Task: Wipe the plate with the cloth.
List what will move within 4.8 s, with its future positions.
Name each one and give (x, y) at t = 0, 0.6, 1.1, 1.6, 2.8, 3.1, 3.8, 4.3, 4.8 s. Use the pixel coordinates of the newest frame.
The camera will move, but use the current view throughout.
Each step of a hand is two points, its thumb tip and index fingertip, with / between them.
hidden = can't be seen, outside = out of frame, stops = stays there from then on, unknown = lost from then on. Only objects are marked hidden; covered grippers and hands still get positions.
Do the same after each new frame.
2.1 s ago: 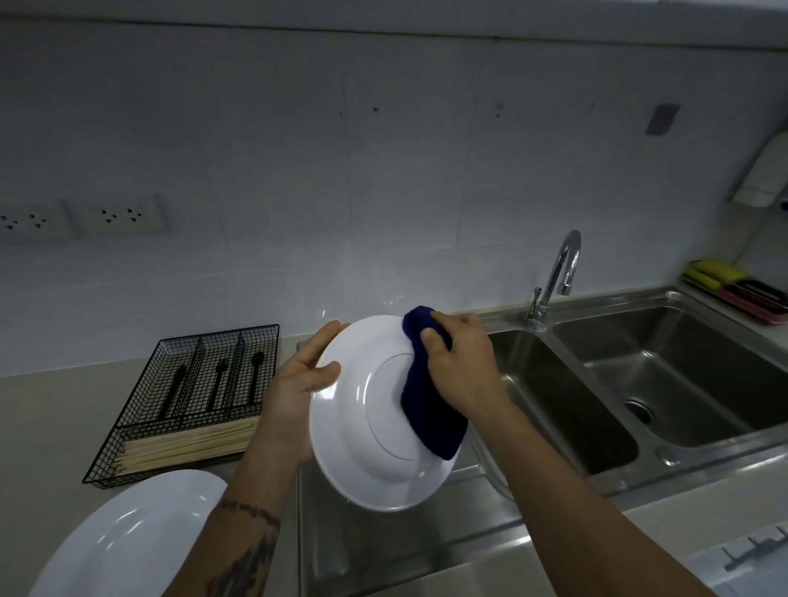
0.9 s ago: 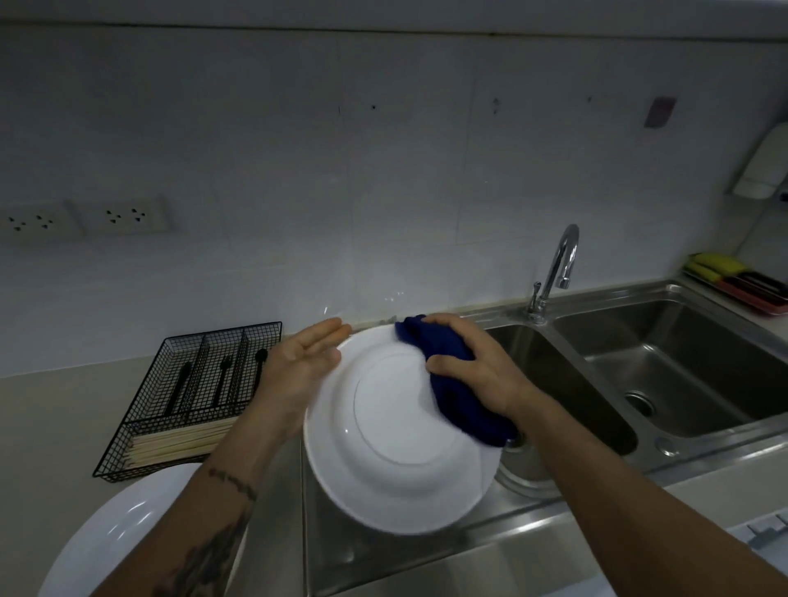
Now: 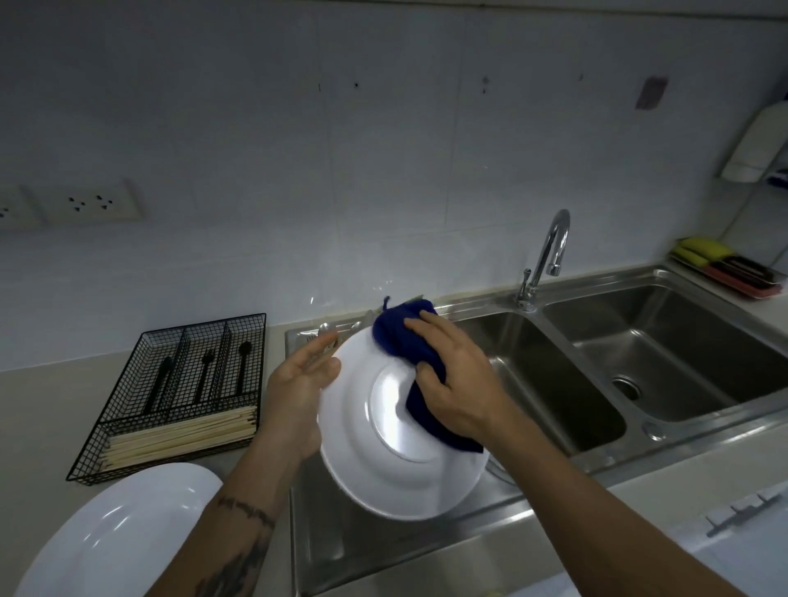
white plate: (401, 422) (379, 392) (384, 374) (388, 383) (285, 412) (287, 381) (213, 483) (131, 562) (95, 588)
dark blue cloth: (419, 367) (392, 389) (352, 370) (429, 345) (395, 386) (392, 405) (341, 460) (316, 516) (333, 516)
left hand: (343, 364)/(338, 334) (316, 366)/(320, 341) (320, 349)/(322, 322) (326, 347)/(328, 324) (259, 378)/(267, 336) (255, 355)/(247, 336) (137, 516)/(117, 466) outside outside
right hand: (423, 366)/(410, 322) (422, 438)/(388, 393) (378, 416)/(344, 384) (436, 337)/(419, 300) (371, 374)/(348, 340) (373, 392)/(356, 373) (336, 454)/(302, 429) (275, 511)/(267, 499) (279, 523)/(281, 472)

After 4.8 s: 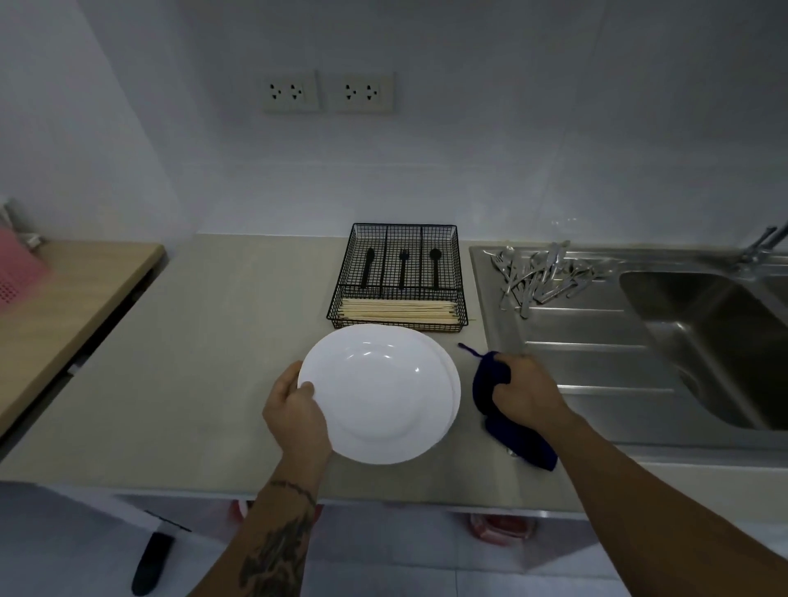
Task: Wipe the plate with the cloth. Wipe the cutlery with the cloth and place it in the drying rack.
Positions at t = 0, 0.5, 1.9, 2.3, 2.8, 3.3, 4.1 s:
white plate: (376, 393) (374, 392) (316, 369) (241, 331) (254, 298) (276, 272) (275, 253)
stack of white plates: (456, 396) (456, 396) (265, 437) (128, 376) (181, 320) (238, 288) (257, 289)
dark blue cloth: (505, 414) (528, 398) stops
left hand: (313, 393)/(308, 363) (310, 397)/(306, 364) (232, 346)/(241, 339) (150, 295)/(168, 294) (183, 262)/(194, 258) (219, 235)/(225, 232) (201, 239)/(210, 231)
right hand: (501, 394)/(495, 358) (443, 370)/(452, 339) (361, 344)/(352, 328) (266, 312)/(273, 302) (268, 270)/(271, 271) (299, 241)/(312, 240) (294, 256)/(304, 253)

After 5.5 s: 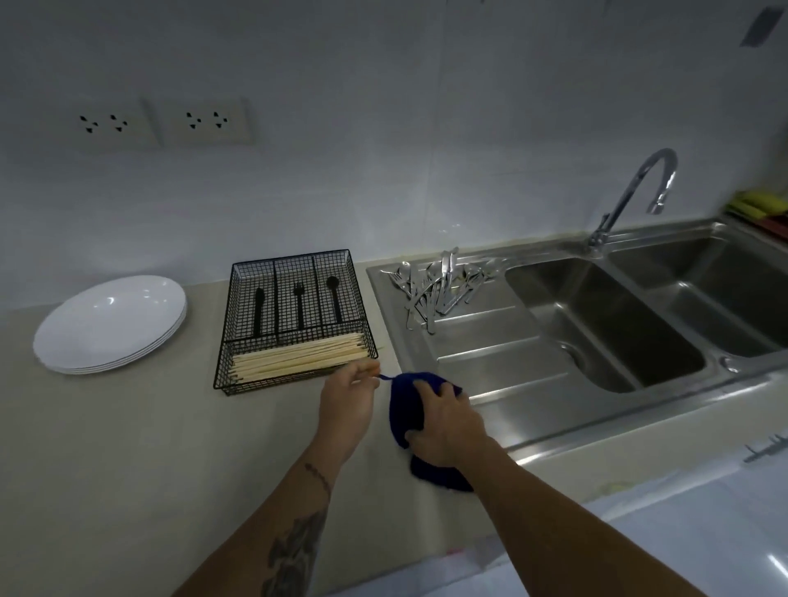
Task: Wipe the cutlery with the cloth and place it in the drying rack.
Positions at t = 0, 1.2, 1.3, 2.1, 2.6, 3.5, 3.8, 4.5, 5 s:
dark blue cloth: (425, 425) (508, 335) (507, 333) (490, 334) (492, 341) (475, 323) (492, 323) (505, 314) (490, 306)
metal spoon: hidden (496, 267) (496, 267) (492, 280) (495, 285) (475, 307) (487, 305) (488, 285) (485, 284)
left hand: (374, 378)/(382, 361) (476, 287)/(482, 279) (481, 283)/(485, 277) (475, 300)/(474, 294) (479, 299)/(476, 296) (459, 308)/(462, 310) (466, 303)/(470, 304) (457, 285)/(466, 295) (466, 281)/(472, 296)
right hand: (408, 433)/(418, 381) (537, 289)/(532, 274) (533, 289)/(527, 270) (520, 323)/(511, 292) (529, 322)/(514, 297) (516, 335)/(503, 301) (538, 338)/(521, 302) (540, 318)/(531, 285) (530, 311)/(519, 272)

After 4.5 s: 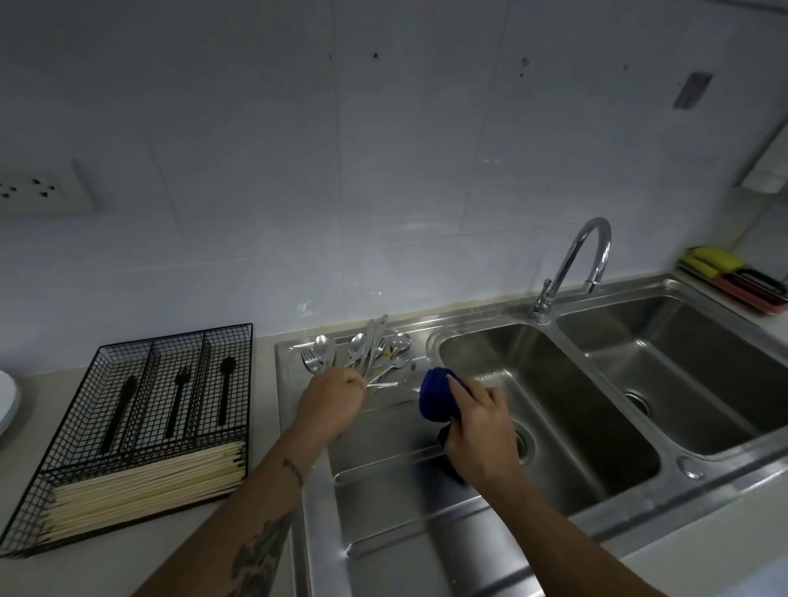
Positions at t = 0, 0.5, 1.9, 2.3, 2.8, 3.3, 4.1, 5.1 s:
dark blue cloth: (438, 395) (422, 386) (434, 404) (446, 408) (406, 414) (427, 390) (451, 372) (436, 390)
metal spoon: (394, 384) (390, 384) (379, 436) (395, 439) (374, 383) (395, 391) (424, 376) (401, 385)
left hand: (353, 386)/(364, 400) (364, 382)/(372, 401) (409, 400)/(405, 412) (385, 410)/(392, 391) (357, 382)/(363, 362) (350, 398)/(366, 376) (407, 387)/(410, 382) (362, 380)/(375, 386)
right hand: (458, 426)/(448, 381) (445, 417)/(431, 368) (460, 406)/(430, 384) (459, 392)/(443, 365) (419, 403)/(407, 374) (445, 433)/(430, 387) (459, 377)/(458, 359) (455, 414)/(444, 371)

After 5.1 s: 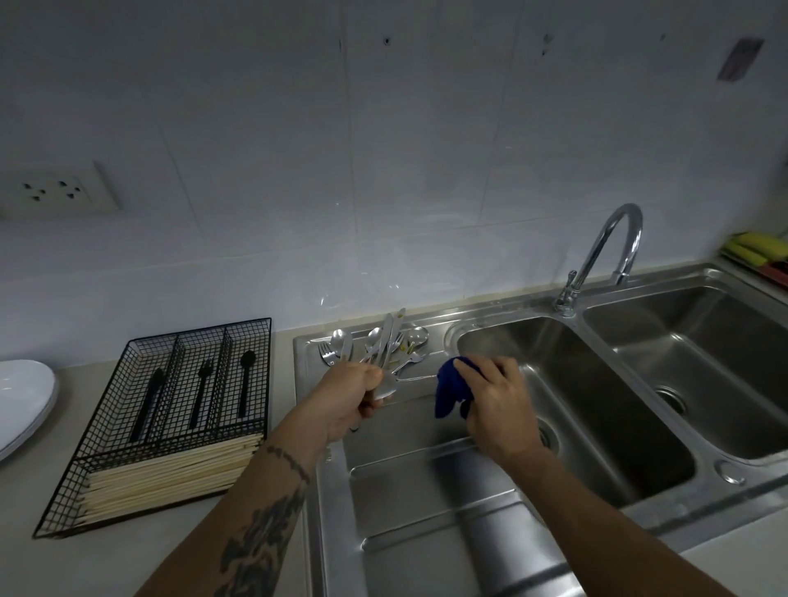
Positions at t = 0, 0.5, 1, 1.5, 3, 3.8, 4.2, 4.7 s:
dark blue cloth: (452, 386) (438, 392) (404, 405) (398, 424) (405, 404) (390, 403) (365, 355) (399, 366)
metal spoon: (416, 380) (417, 371) (387, 378) (317, 373) (258, 368) hidden hidden hidden
metal spoon: (340, 346) (340, 346) (340, 346) (340, 346) (342, 346) (327, 338) (338, 332) (382, 351)
left hand: (375, 376)/(389, 382) (381, 361)/(394, 361) (372, 359)/(375, 364) (299, 364)/(302, 364) (337, 334)/(339, 332) (294, 303)/(300, 302) (298, 314)/(303, 311) (365, 352)/(360, 345)
right hand: (472, 411)/(460, 367) (458, 399)/(452, 372) (423, 434)/(422, 381) (417, 438)/(407, 397) (412, 382)/(416, 370) (409, 380)/(393, 369) (386, 341)/(371, 318) (405, 388)/(403, 350)

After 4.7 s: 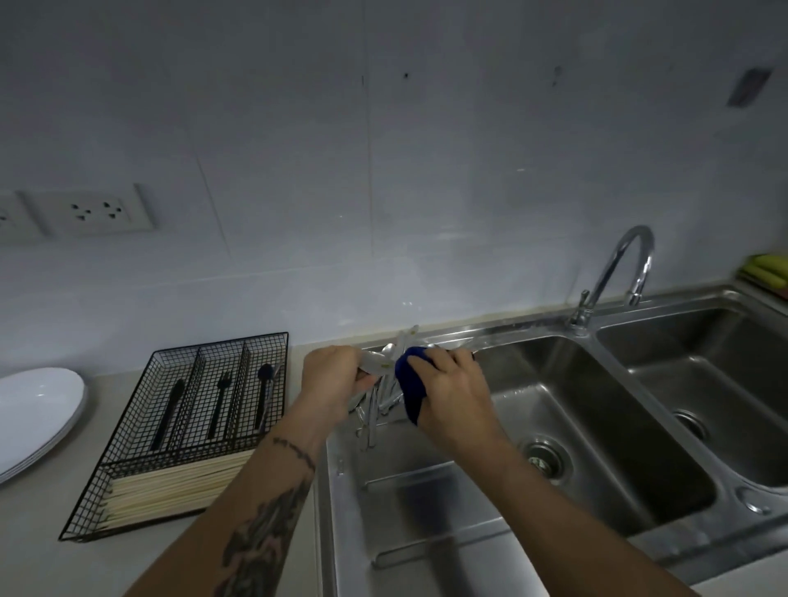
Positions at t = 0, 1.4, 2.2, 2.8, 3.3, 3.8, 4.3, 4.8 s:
dark blue cloth: (412, 382) (450, 393) (425, 410) (453, 399) (425, 385) (436, 388) (445, 369) (432, 391)
metal spoon: (396, 367) (412, 369) (416, 350) (393, 357) (406, 366) stops
left hand: (380, 367)/(376, 361) (360, 367)/(363, 365) (389, 360)/(396, 359) (386, 357)/(396, 370) (391, 378)/(399, 392) (390, 373)/(403, 381) (382, 356)/(390, 370) (389, 365)/(398, 382)
right hand: (419, 403)/(417, 367) (462, 409)/(454, 363) (450, 396)/(432, 380) (476, 383)/(457, 354) (446, 410)/(438, 368) (453, 403)/(441, 367) (466, 378)/(451, 339) (457, 396)/(440, 356)

